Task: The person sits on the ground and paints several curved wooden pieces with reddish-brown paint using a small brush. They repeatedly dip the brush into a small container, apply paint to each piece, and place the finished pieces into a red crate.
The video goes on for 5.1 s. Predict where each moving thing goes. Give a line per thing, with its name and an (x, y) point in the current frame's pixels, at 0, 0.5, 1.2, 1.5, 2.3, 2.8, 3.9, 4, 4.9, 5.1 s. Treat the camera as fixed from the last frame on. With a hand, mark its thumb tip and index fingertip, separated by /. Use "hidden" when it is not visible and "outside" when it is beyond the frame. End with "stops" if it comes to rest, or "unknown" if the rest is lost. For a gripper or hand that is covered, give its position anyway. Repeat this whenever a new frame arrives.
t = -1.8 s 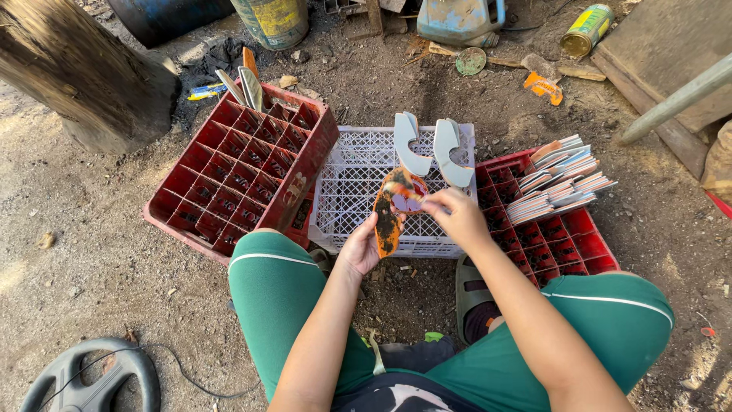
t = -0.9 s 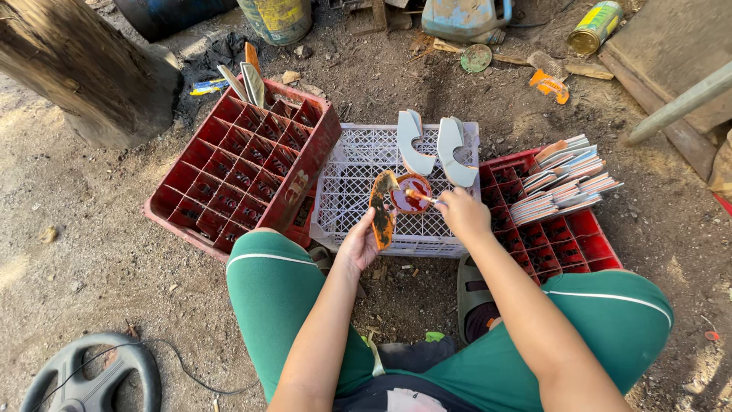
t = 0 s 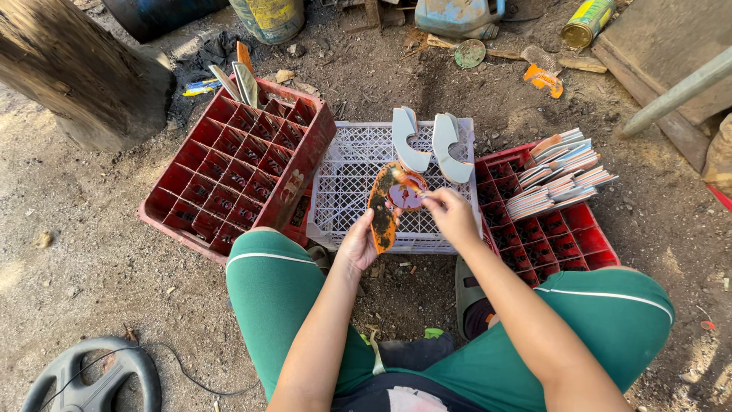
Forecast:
small blue and white brush: (419, 193) (397, 199) (415, 191) (425, 201) (419, 194) (416, 197) (427, 196) (438, 188) (405, 205) (430, 189)
right hand: (420, 206)/(423, 202) (419, 204)/(421, 200) (428, 199)/(431, 196) (438, 206)/(442, 203) (423, 205)/(425, 201) (422, 206)/(424, 202) (432, 204)/(436, 200) (441, 200)/(444, 198) (424, 209)/(426, 204) (435, 199)/(437, 196)

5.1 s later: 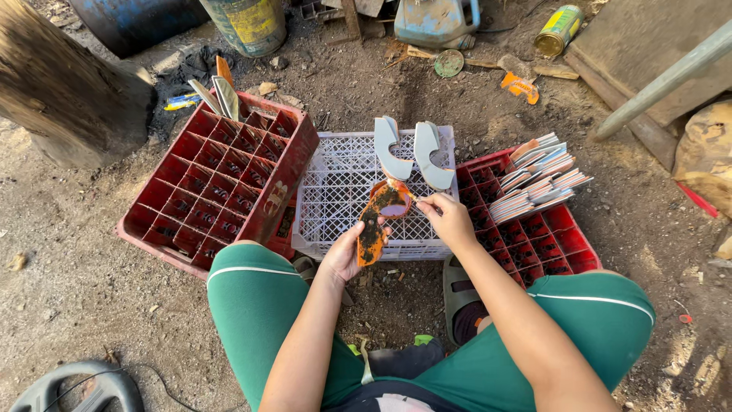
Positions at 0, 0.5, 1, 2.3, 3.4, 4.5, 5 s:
orange and black curved piece: (373, 220) (366, 216) (357, 213) (222, 74) (236, 76) (226, 96) (226, 96)
left hand: (362, 221)/(381, 219) (354, 220)/(375, 215) (345, 219)/(369, 213) (223, 105)/(230, 103) (267, 114)/(271, 99) (298, 100)/(284, 76) (349, 180)/(340, 170)
right hand: (419, 207)/(422, 204) (424, 196)/(431, 200) (423, 206)/(434, 210) (360, 167)/(365, 156) (240, 73)/(241, 72) (395, 118)/(393, 112) (379, 177)/(401, 165)

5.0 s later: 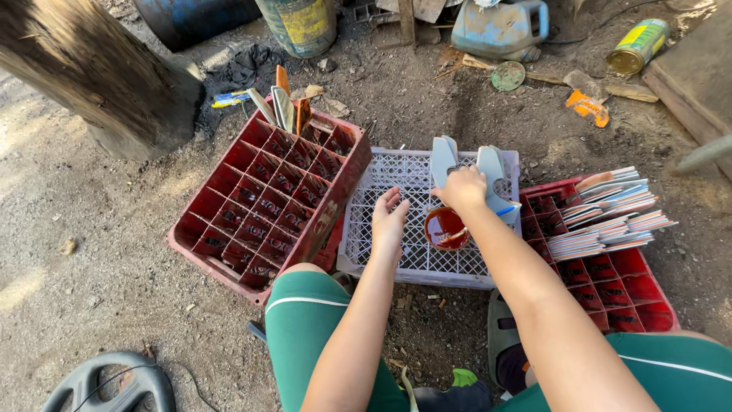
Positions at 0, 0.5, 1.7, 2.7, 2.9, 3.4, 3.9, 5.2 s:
grey curved piece: (443, 164) (445, 162) (386, 212) (398, 217) (399, 226) (445, 228) (453, 178) (453, 178)
pale grey curved piece: hidden hidden (378, 206) (358, 207) (353, 214) (390, 203) (436, 219) (487, 247)
pink curved piece: hidden hidden hidden (371, 218) (376, 233) (369, 231) stops
left hand: (406, 202)/(396, 188) (405, 196)/(396, 182) (388, 220)/(391, 226) (365, 228)/(356, 226) (370, 231)/(357, 229) (387, 214)/(392, 208) (438, 233)/(430, 210) (479, 295)/(473, 262)
right hand: (432, 195)/(457, 184) (439, 179)/(455, 178) (389, 233)/(395, 232) (388, 241)/(408, 231) (396, 254)/(413, 239) (450, 266)/(452, 236) (473, 231)/(464, 223) (508, 200)/(484, 209)

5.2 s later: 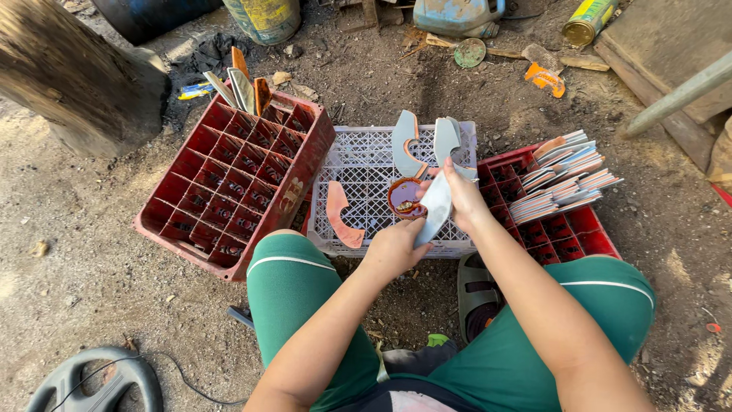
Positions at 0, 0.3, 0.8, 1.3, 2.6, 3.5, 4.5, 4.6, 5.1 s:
small blue and white brush: (411, 206) (423, 200) (421, 197) (429, 177) (430, 209) (437, 176) (425, 189) (452, 168) (400, 223)
pale grey curved piece: (436, 206) (381, 194) (373, 199) (370, 198) (370, 202) (381, 199) (383, 199) (382, 199) (384, 192)
left hand: (430, 249)/(423, 220) (382, 233)/(371, 213) (372, 236)/(361, 214) (369, 234)/(360, 217) (367, 234)/(359, 224) (376, 231)/(368, 218) (369, 230)/(365, 218) (368, 230)/(365, 219) (363, 227)/(367, 206)
right hand: (451, 162)/(432, 174) (441, 191)/(440, 181) (445, 190)/(436, 187) (461, 178)/(458, 169) (447, 208)/(440, 200) (465, 182)/(457, 175) (460, 193)/(454, 178) (486, 179)/(480, 166) (427, 224)/(423, 217)

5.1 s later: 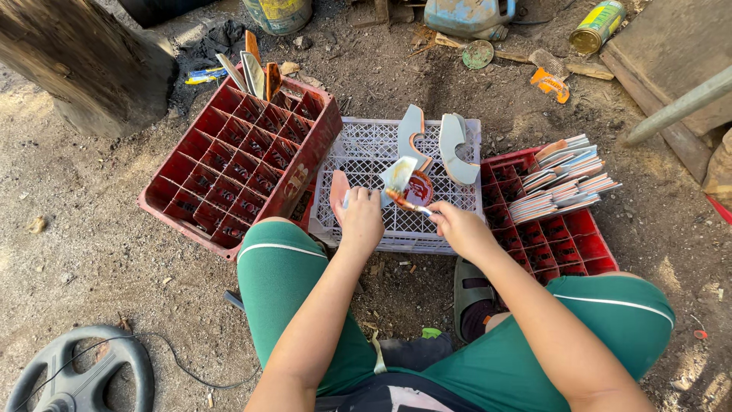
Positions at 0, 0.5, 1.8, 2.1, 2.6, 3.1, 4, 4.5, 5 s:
small blue and white brush: (414, 207) (439, 182) (443, 176) (460, 172) (442, 176) (450, 177) (461, 164) (425, 187) (442, 166)
left hand: (372, 216)/(377, 195) (380, 212)/(385, 188) (385, 212)/(388, 187) (384, 209)/(379, 184) (388, 209)/(380, 184) (386, 213)/(378, 182) (374, 186)/(392, 189) stops
right hand: (435, 215)/(432, 209) (449, 195)/(448, 188) (457, 188)/(455, 180) (474, 184)/(464, 184) (454, 193)/(451, 177) (463, 191)/(454, 178) (475, 182)/(464, 167) (436, 199)/(432, 182) (441, 192)/(438, 181)

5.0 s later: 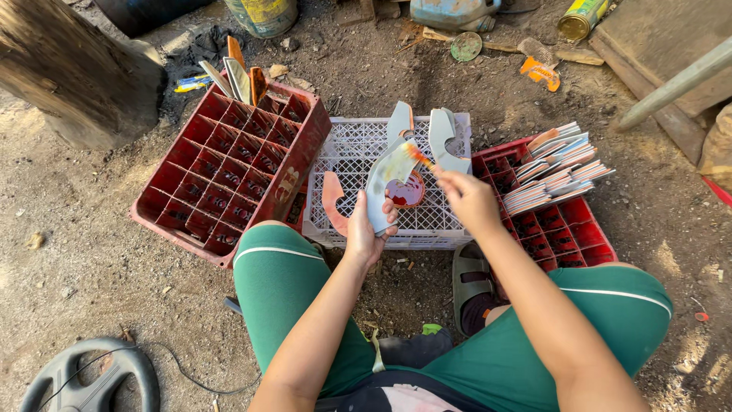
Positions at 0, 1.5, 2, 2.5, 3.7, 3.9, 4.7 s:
small blue and white brush: (430, 165) (423, 177) (427, 170) (447, 162) (428, 185) (430, 187) (463, 153)
pale grey curved piece: (380, 184) (369, 180) (373, 183) (370, 183) (370, 174) (375, 175) (402, 182)
left hand: (358, 191)/(385, 194) (350, 186)/(377, 188) (355, 187)/(381, 194) (352, 188)/(378, 193) (359, 189)/(388, 184) (367, 191)/(392, 182) (388, 217)/(376, 177)
right hand: (430, 191)/(427, 180) (441, 194)/(432, 179) (445, 184)/(442, 171) (452, 184)/(443, 169) (423, 199)/(418, 209) (414, 206)/(417, 210) (445, 182)/(446, 174)

